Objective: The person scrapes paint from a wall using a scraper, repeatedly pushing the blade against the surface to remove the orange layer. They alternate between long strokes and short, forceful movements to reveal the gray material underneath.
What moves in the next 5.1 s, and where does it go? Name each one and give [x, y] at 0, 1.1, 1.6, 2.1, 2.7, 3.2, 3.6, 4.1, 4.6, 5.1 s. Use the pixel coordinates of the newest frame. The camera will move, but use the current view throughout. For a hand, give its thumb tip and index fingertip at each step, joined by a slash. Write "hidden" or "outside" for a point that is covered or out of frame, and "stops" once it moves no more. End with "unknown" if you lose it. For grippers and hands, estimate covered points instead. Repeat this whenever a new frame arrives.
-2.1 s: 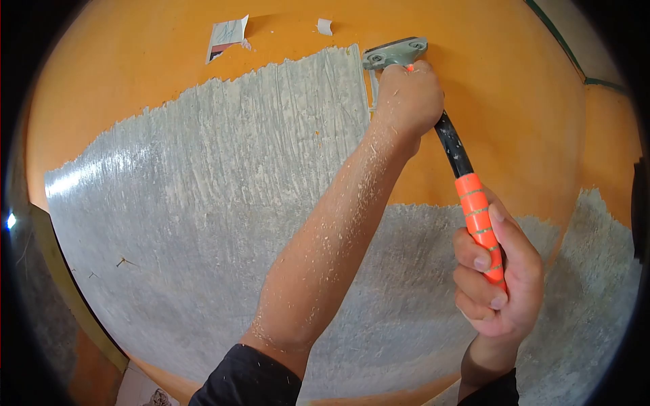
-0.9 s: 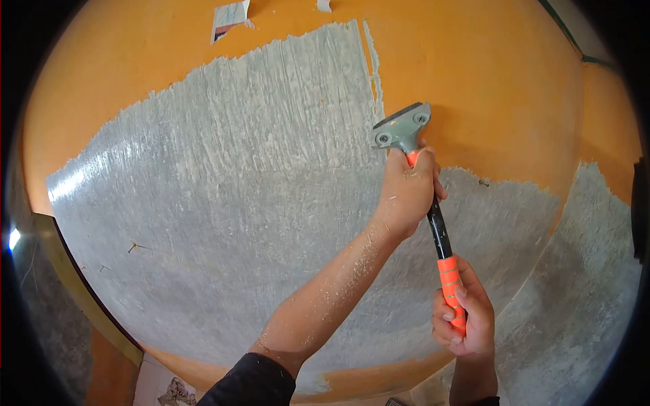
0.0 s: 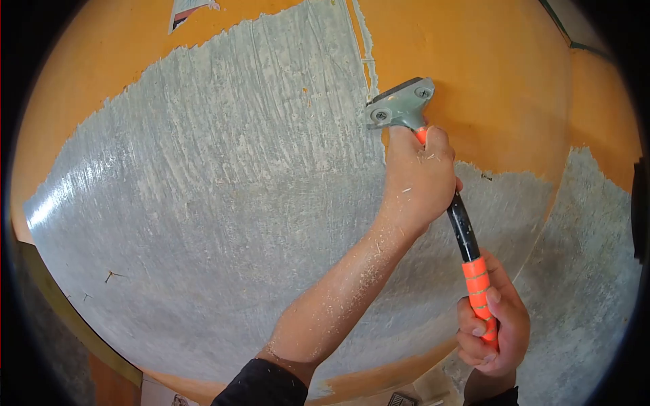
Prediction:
paint scraper with orange and black handle: [457, 210] [454, 199] [456, 170] [454, 144] [459, 161] [456, 177] [459, 163] [459, 138] [463, 162] [463, 146]
left hand: [438, 131]/[433, 136] [439, 122]/[434, 133] [434, 89]/[427, 100] [431, 65]/[429, 80] [437, 81]/[432, 96] [435, 96]/[432, 106] [431, 83]/[424, 95] [429, 60]/[426, 73] [435, 81]/[436, 100] [434, 65]/[438, 81]
right hand: [493, 289]/[470, 253] [493, 273]/[465, 242] [495, 248]/[465, 217] [503, 219]/[468, 190] [508, 244]/[474, 211] [498, 255]/[470, 224] [501, 239]/[474, 208] [508, 209]/[474, 186] [509, 232]/[478, 206] [515, 219]/[482, 193]

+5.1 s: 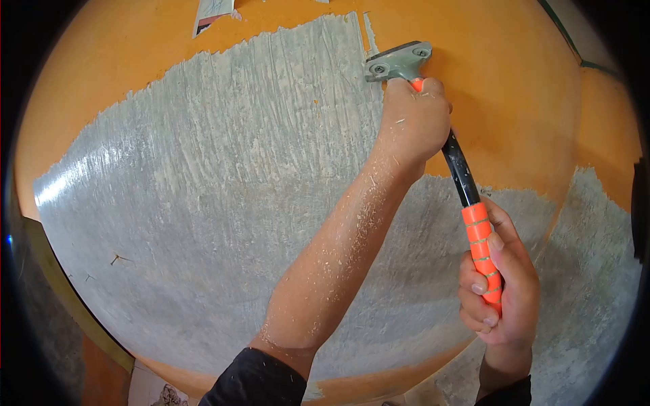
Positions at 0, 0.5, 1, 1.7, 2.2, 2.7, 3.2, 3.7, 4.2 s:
paint scraper with orange and black handle: [456, 161] [455, 128] [458, 96] [465, 155] [458, 124] [454, 115] [449, 107] [445, 125] [446, 197]
left hand: [435, 85]/[438, 99] [432, 54]/[431, 68] [431, 29]/[430, 43] [438, 83]/[439, 98] [432, 54]/[429, 64] [426, 48]/[429, 61] [425, 39]/[427, 53] [422, 52]/[426, 67] [434, 118]/[433, 137]
right hand: [498, 231]/[472, 206] [505, 200]/[475, 174] [519, 163]/[484, 141] [525, 228]/[491, 203] [520, 194]/[483, 169] [516, 187]/[479, 165] [507, 174]/[470, 154] [491, 193]/[461, 172] [475, 268]/[455, 240]

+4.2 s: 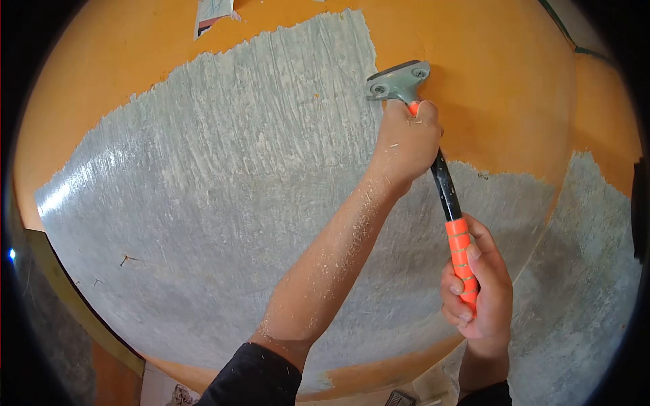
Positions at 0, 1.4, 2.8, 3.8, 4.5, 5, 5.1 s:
paint scraper with orange and black handle: [443, 180] [391, 229] [368, 348] [406, 303] [427, 250] [420, 250] [419, 251]
left hand: [429, 107]/[428, 124] [386, 153]/[390, 163] [362, 321]/[365, 328] [378, 270]/[405, 269] [387, 203]/[423, 206] [385, 205]/[417, 204] [384, 208]/[415, 208]
right hand: [473, 245]/[453, 220] [418, 291]/[406, 267] [382, 376]/[378, 372] [423, 352]/[431, 335] [457, 317]/[459, 295] [450, 324]/[454, 301] [449, 324]/[453, 301]

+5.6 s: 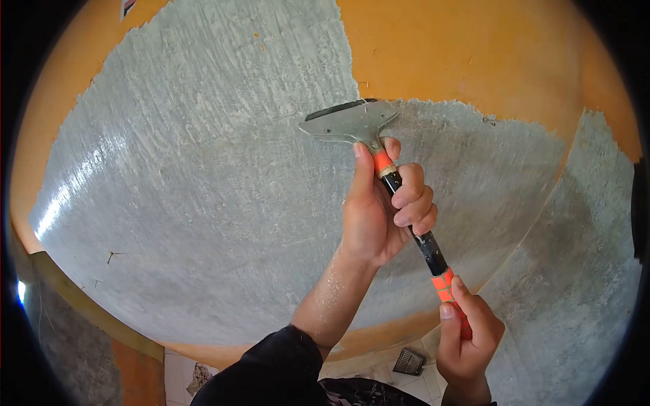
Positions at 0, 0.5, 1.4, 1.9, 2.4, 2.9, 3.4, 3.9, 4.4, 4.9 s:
paint scraper with orange and black handle: [406, 207] [406, 206] [407, 208] [414, 191] [413, 204] [416, 183] [418, 138] [431, 186] [412, 212] [411, 201]
left hand: [353, 146]/[398, 146] [354, 147]/[398, 151] [348, 146]/[390, 147] [351, 130]/[398, 122] [350, 139]/[398, 138] [347, 119]/[397, 112] [339, 70]/[395, 63] [356, 109]/[415, 111] [347, 144]/[396, 142] [344, 134]/[395, 127]
right hand: [445, 308]/[453, 280] [448, 309]/[454, 281] [447, 305]/[455, 277] [466, 297]/[471, 266] [456, 299]/[464, 269] [470, 289]/[474, 257] [488, 260]/[493, 223] [478, 289]/[487, 259] [463, 308]/[468, 278] [467, 305]/[471, 274]

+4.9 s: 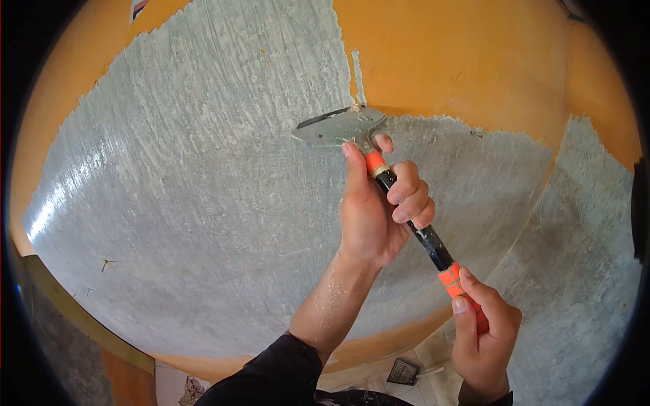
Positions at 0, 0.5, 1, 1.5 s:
paint scraper with orange and black handle: [406, 209] [406, 190] [397, 140] [412, 226]
left hand: [343, 148]/[391, 142] [337, 128]/[389, 121] [323, 76]/[375, 73] [384, 155]/[406, 159]
right hand: [461, 303]/[463, 274] [465, 288]/[466, 258] [458, 248]/[462, 217] [455, 296]/[435, 284]

